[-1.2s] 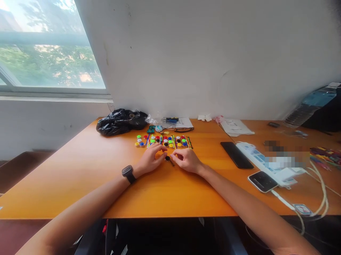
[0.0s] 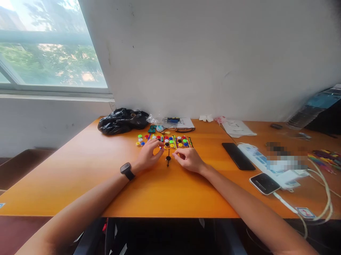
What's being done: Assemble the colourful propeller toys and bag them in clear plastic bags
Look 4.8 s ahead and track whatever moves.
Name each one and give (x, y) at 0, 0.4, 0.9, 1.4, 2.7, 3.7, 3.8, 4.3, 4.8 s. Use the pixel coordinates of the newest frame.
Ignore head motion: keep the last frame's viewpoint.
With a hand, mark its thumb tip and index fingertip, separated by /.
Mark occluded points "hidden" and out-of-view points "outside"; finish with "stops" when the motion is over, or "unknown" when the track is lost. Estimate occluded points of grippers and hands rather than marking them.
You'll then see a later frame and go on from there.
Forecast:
black propeller toy: (168, 158) (168, 158) (168, 158) (168, 158) (168, 158) (168, 158) (168, 158) (178, 159) (191, 154)
left hand: (164, 150)/(165, 150) (141, 135)/(141, 135) (149, 141)/(150, 143) (150, 142)/(149, 145) (149, 141)/(149, 142) (146, 139)/(147, 138) (143, 137)/(145, 136) (143, 139)/(142, 140) (145, 142)/(143, 143)
right hand: (173, 155)/(175, 160) (176, 152)/(178, 157) (175, 153)/(178, 158) (175, 154)/(177, 158) (174, 155)/(176, 159) (173, 156)/(171, 156) (172, 159)/(167, 153) (177, 160)/(177, 162) (188, 155)/(193, 155)

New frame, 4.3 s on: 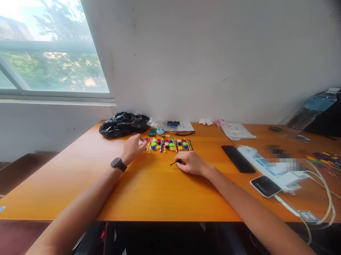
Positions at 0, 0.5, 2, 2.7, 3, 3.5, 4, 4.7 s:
black propeller toy: (178, 161) (191, 157) hidden hidden (200, 160) stops
blue round base: hidden (142, 146) (142, 146) (163, 156) (167, 161) (167, 160) (170, 160) (171, 160)
left hand: (144, 141)/(142, 143) (145, 145)/(143, 146) (146, 145)/(142, 147) (166, 156)/(165, 158) (170, 163)/(169, 162) (170, 164)/(170, 160) (171, 162)/(173, 153) (171, 160)/(173, 160)
right hand: (178, 162)/(177, 165) (188, 157)/(193, 158) (196, 160)/(194, 160) (172, 160)/(175, 155) (170, 162)/(174, 165) (173, 162)/(171, 161) (175, 155)/(174, 156) (175, 159)/(175, 160)

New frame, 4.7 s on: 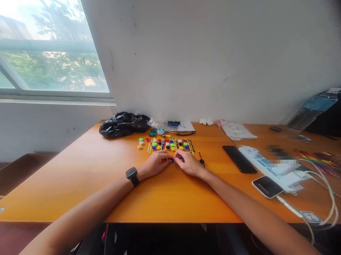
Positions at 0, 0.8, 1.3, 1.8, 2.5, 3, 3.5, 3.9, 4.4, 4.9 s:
red propeller stick: hidden hidden hidden hidden hidden hidden hidden hidden (148, 138) (157, 144)
left hand: (172, 160)/(174, 161) (171, 163)/(174, 165) (165, 150)/(165, 150) (143, 137)/(147, 136) (146, 143)/(148, 143) (145, 137)/(148, 134) (150, 144)/(152, 145) (150, 144)/(150, 146) (145, 137)/(146, 139) (154, 141)/(152, 145)
right hand: (176, 159)/(176, 160) (176, 161)/(178, 162) (176, 152)/(176, 153) (179, 149)/(180, 153) (178, 151)/(180, 157) (177, 152)/(181, 158) (177, 153)/(181, 160) (177, 154)/(180, 161) (177, 153)/(181, 160) (177, 155)/(176, 157)

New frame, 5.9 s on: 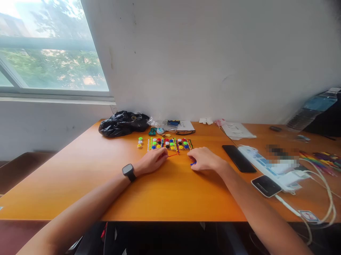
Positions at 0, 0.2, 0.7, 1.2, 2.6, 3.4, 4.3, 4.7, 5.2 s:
blue round base: (193, 163) (196, 162) (200, 161) stops
blue propeller stick: (192, 164) (195, 163) (197, 162) stops
red round base: hidden hidden hidden (166, 156) (170, 161) stops
red propeller stick: (172, 156) (172, 156) (173, 158) (166, 181) (169, 159) stops
left hand: (167, 156)/(165, 159) (168, 157)/(166, 159) (168, 158)/(167, 160) (168, 159)/(172, 157) (171, 163)/(172, 161) (172, 165)/(172, 165) (167, 153)/(169, 148) stops
right hand: (195, 165)/(196, 163) (195, 166)/(196, 161) (175, 161)/(173, 161) (175, 177)/(173, 180) (178, 159)/(175, 160) (177, 158)/(176, 161) (181, 146)/(182, 149) (189, 130)/(186, 128) (191, 126)/(190, 126)

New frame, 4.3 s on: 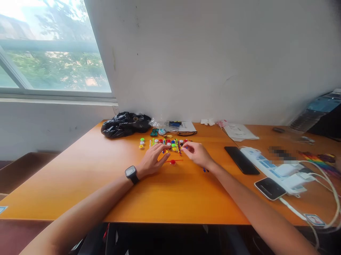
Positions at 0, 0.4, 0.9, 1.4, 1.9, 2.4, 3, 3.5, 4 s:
red round base: (173, 162) (173, 162) (173, 162) (173, 162) (173, 162) (173, 162) (172, 164) (189, 169) (199, 169)
red propeller stick: (174, 161) (174, 161) (174, 161) (174, 161) (174, 161) (174, 161) (170, 160) (188, 167) (199, 171)
left hand: (169, 154)/(171, 150) (167, 152)/(169, 149) (168, 153)/(169, 151) (168, 153)/(170, 152) (168, 154)/(170, 152) (167, 153)/(168, 152) (152, 141)/(154, 139) (146, 143)/(147, 142) (142, 142)/(144, 142)
right hand: (183, 148)/(183, 151) (191, 131)/(188, 130) (193, 127)/(192, 127) (190, 135)/(188, 134) (190, 136)/(191, 135) (190, 131)/(189, 131) (175, 167)/(169, 164) (184, 168)/(187, 170) (197, 178)/(196, 165)

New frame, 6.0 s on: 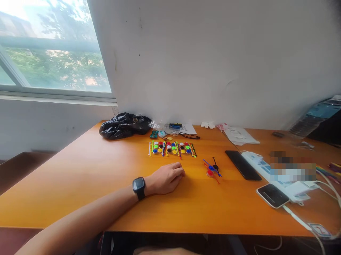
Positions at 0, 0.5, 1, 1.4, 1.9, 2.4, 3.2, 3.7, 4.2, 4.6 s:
left hand: (180, 177)/(185, 178) (179, 175)/(184, 169) (175, 169)/(177, 167) (146, 140)/(147, 140) (151, 147)/(150, 148) (150, 147)/(150, 149) (149, 146)/(148, 148) (148, 145)/(149, 145) (147, 143)/(147, 142) (148, 144)/(146, 142)

